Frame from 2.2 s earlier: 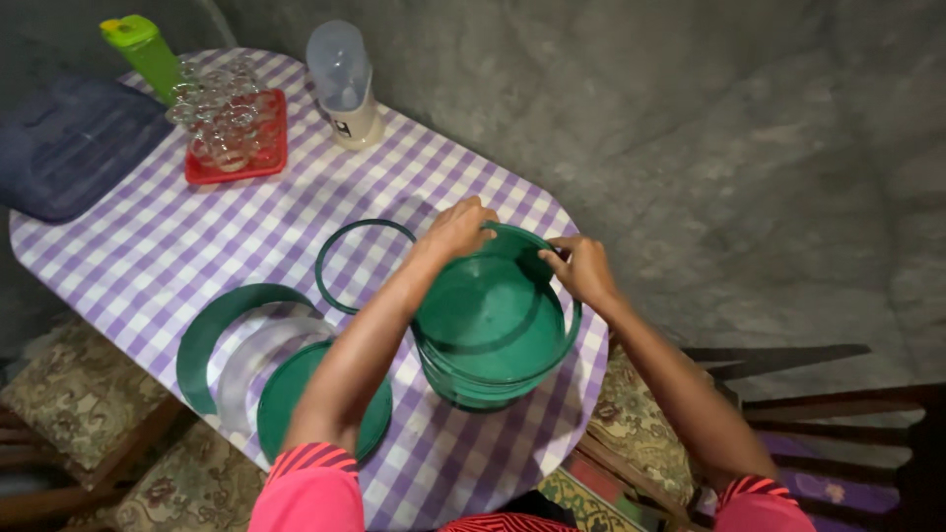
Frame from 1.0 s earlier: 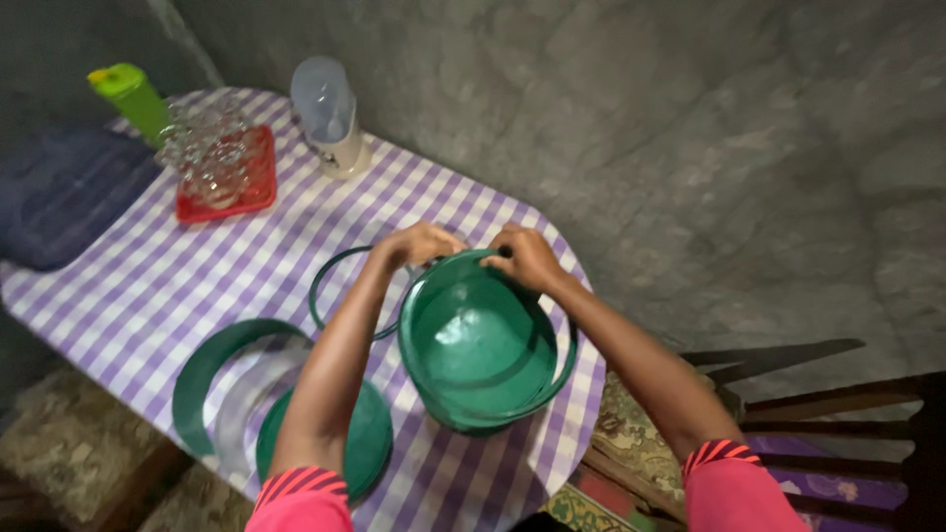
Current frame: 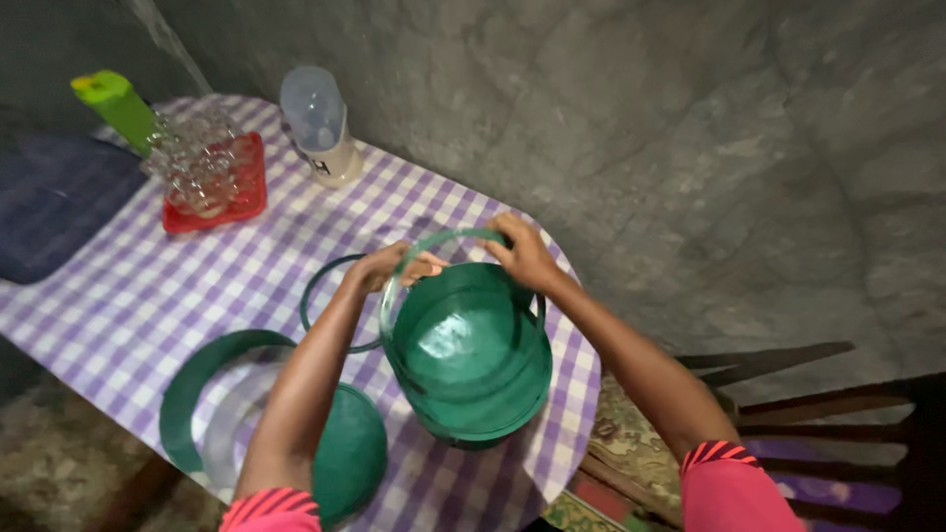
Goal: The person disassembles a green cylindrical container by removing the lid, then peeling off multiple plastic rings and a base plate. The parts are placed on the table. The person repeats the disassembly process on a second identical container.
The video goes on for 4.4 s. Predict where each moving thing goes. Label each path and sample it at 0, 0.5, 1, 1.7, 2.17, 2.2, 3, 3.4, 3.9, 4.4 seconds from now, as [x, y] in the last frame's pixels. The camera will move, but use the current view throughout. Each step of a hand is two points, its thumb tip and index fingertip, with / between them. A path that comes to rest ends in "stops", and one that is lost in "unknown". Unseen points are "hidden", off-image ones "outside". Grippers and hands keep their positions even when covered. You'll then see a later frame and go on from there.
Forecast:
green plastic ring: [463, 312] [484, 304] [459, 262] [328, 294] [312, 263] [312, 265] [352, 297] stops
curved green plastic panel: [476, 282] [476, 282] [476, 282] [476, 282] [476, 282] [476, 282] [476, 282] [476, 282] [480, 285] [489, 264]
left hand: [437, 272]/[442, 271] [426, 244]/[431, 256] [383, 289]/[382, 260] [250, 353]/[230, 322] [252, 318]/[226, 292] [254, 317]/[228, 292] [322, 328]/[302, 314] [320, 331]/[292, 332] [365, 339]/[371, 330] [366, 374]/[368, 342]
right hand: [482, 246]/[490, 237] [499, 236]/[499, 230] [514, 213]/[509, 212] [391, 251]/[391, 232] [378, 247]/[373, 212] [380, 246]/[373, 212] [412, 257]/[420, 253] [411, 261]/[416, 255] [418, 290]/[433, 284] [471, 263]/[481, 250]

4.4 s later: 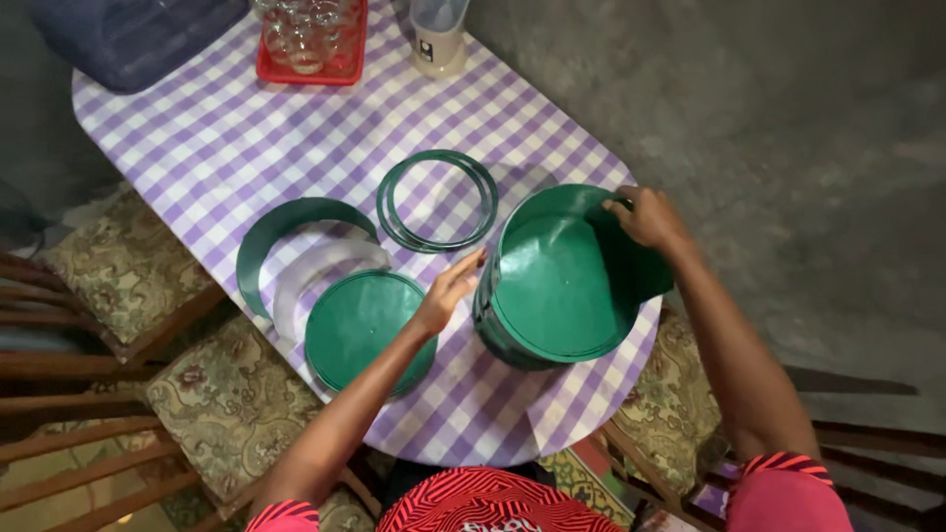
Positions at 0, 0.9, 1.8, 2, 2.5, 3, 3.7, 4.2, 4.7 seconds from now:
curved green plastic panel: [603, 210] [622, 211] [622, 212] [621, 215] [618, 208] [603, 200] [608, 202] [613, 203] [611, 210]
green cylindrical container: [557, 287] [574, 288] [578, 296] [578, 296] [580, 297] [564, 290] [570, 286] [567, 285] [566, 293]
left hand: [476, 280]/[481, 250] [516, 290]/[498, 259] [511, 293]/[496, 257] [515, 292]/[505, 265] [578, 348]/[576, 326] [644, 342]/[644, 281] [645, 338]/[646, 284] [647, 338]/[643, 283] [629, 292]/[617, 237]
right hand: [608, 203]/[619, 192] [491, 284]/[519, 285] [506, 268]/[521, 285] [490, 275]/[514, 288] [679, 265]/[708, 273] [646, 292]/[662, 308] [649, 293]/[650, 283] [654, 304]/[661, 287] [641, 238]/[646, 203]

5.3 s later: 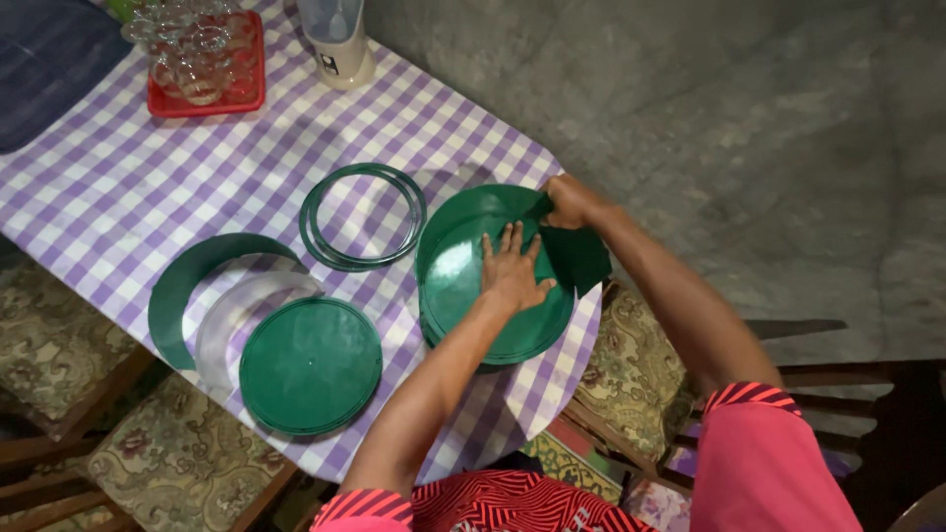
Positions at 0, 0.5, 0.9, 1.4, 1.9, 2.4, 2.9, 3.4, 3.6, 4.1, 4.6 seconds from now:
curved green plastic panel: [520, 202] [516, 192] [513, 161] [508, 179] [463, 186] [263, 184] [128, 244] [104, 241] [69, 207] [137, 219] [161, 245]
left hand: [550, 282]/[535, 231] [550, 281]/[534, 230] [552, 283]/[536, 231] [534, 286]/[527, 256] [374, 236]/[373, 218] [186, 273]/[196, 265] [114, 353]/[107, 352] [69, 346]/[61, 325] [60, 325]/[20, 299] [114, 317]/[91, 298] [139, 326]/[127, 315]
right hand: [546, 219]/[544, 206] [543, 216]/[538, 203] [552, 179]/[550, 156] [549, 196]/[547, 173] [497, 195]/[497, 182] [355, 207]/[357, 186] [263, 249]/[265, 220] [251, 224]/[231, 204] [222, 207]/[201, 180] [252, 211]/[234, 195] [266, 230]/[264, 222]

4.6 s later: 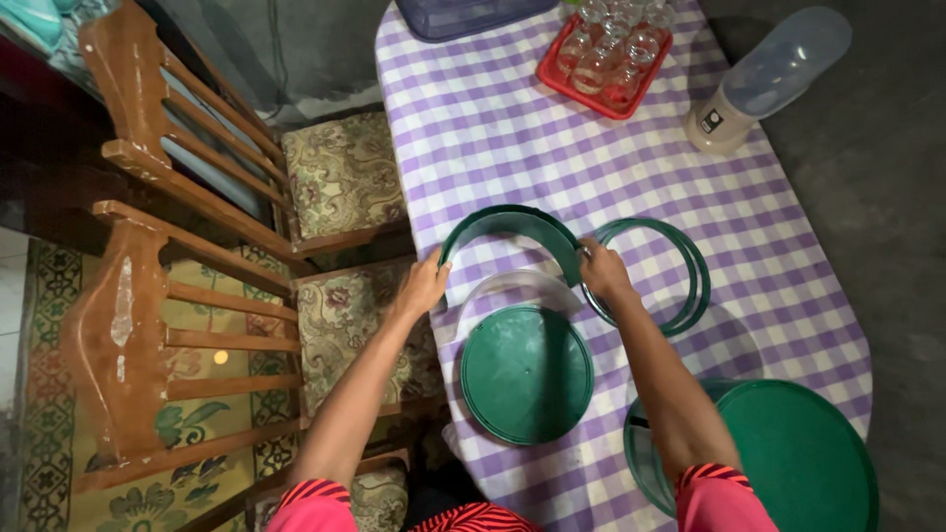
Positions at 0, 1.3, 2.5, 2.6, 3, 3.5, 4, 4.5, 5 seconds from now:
curved green plastic panel: [511, 217] [528, 222] [531, 236] stops
green cylindrical container: [761, 458] [761, 458] [754, 456] [752, 446] [750, 442] [752, 440] [764, 447] [762, 445] [771, 455]
left hand: [449, 263]/[444, 246] [472, 248]/[451, 223] [695, 447]/[696, 400] [695, 425]/[700, 385] [694, 398]/[705, 366] [694, 421]/[684, 373] [694, 487]/[687, 411] [691, 495]/[682, 404] [693, 492]/[692, 401]
right hand: [581, 252]/[580, 241] [562, 268]/[590, 245] [862, 508]/[880, 481] [858, 510]/[879, 484] outside/[830, 529] outside [708, 506]/[719, 493] [705, 516]/[715, 500] [704, 511]/[718, 491]

